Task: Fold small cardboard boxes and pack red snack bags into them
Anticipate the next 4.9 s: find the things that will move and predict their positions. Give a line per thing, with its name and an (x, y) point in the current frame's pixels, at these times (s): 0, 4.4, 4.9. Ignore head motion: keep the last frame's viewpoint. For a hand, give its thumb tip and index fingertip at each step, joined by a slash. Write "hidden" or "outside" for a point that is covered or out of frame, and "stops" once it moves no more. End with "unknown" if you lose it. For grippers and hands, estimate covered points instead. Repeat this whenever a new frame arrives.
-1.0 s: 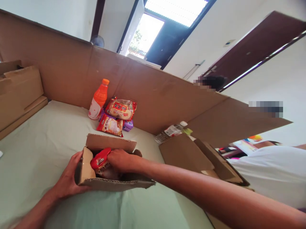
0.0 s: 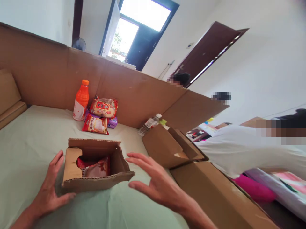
small cardboard box: (95, 167) hidden (85, 172)
red and cream snack bag: (96, 125) (112, 146) (130, 167)
right hand: (129, 181)/(125, 160) (119, 148)/(120, 150) (124, 160)/(123, 154)

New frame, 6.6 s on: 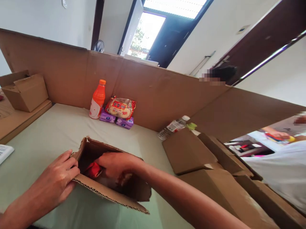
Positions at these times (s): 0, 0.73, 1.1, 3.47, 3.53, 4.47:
small cardboard box: (112, 175) (107, 169) (108, 168) hidden hidden (173, 146)
small cardboard box: (26, 91) (26, 91) (26, 91) (33, 90) (38, 90) (162, 163)
left hand: (71, 174)/(78, 179) (73, 173)/(83, 160) (80, 172)/(79, 149) (30, 87)/(24, 83) (34, 90)/(28, 86) (79, 172)/(102, 164)
right hand: (109, 172)/(104, 174) (118, 168)/(111, 170) (145, 213)/(131, 178) unknown

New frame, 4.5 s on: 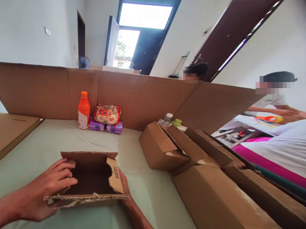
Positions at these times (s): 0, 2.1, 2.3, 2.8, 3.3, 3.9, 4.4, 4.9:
small cardboard box: (90, 178) hidden (80, 177) (81, 180) (87, 177) (91, 177) (92, 177) (90, 173)
red rice cracker bag: (107, 114) (108, 106) (99, 127) (75, 180) (84, 174) (84, 174) (84, 174) hidden

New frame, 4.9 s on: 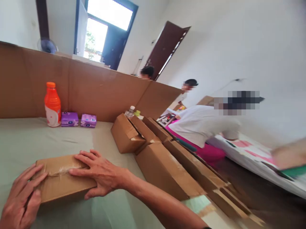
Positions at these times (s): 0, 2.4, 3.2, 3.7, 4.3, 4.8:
small cardboard box: (65, 178) (160, 172) (160, 172) (153, 169) (159, 172) (150, 169)
red rice cracker bag: hidden hidden hidden hidden (157, 152) (169, 164)
left hand: (38, 188)/(48, 172) (88, 165)/(88, 159) (88, 165)/(87, 160) (145, 210)/(138, 172) (148, 203)/(136, 170) (147, 205)/(134, 171)

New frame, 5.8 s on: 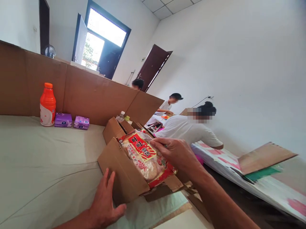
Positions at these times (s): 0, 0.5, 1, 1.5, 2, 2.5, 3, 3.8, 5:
small cardboard box: (131, 172) (135, 165) stops
red and cream snack bag: hidden hidden hidden hidden hidden hidden hidden (106, 113) (61, 125)
red rice cracker bag: (144, 156) (116, 135) (72, 112) (72, 107) stops
brown cardboard box: (166, 180) (166, 180) (166, 180) (166, 180) (166, 180) hidden hidden hidden (164, 161)
left hand: (120, 206)/(113, 173) (110, 178)/(110, 169) (78, 158)/(78, 156) (74, 154)/(77, 152) (82, 156)/(85, 154) (116, 134)/(121, 126) (121, 133)/(120, 130) (98, 145)/(99, 137) (116, 140)/(120, 133)
right hand: (152, 141)/(149, 146) (123, 120)/(120, 125) (77, 107)/(74, 106) (117, 127)/(116, 126) (141, 151)/(139, 150) (120, 125)/(120, 125) unknown

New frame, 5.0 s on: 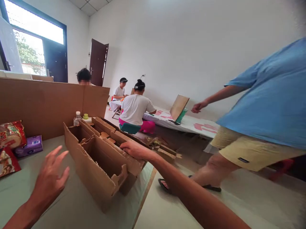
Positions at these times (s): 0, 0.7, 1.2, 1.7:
red and white snack bag: hidden hidden (120, 123) (24, 157)
brown cardboard box: (122, 159) (131, 158) (125, 164) hidden
left hand: (65, 165)/(68, 153) (108, 155)/(115, 159) (103, 160)/(109, 150) (32, 200)/(31, 196)
right hand: (126, 151)/(120, 155) (114, 161)/(115, 157) (121, 125)/(124, 130) (32, 153)/(32, 155)

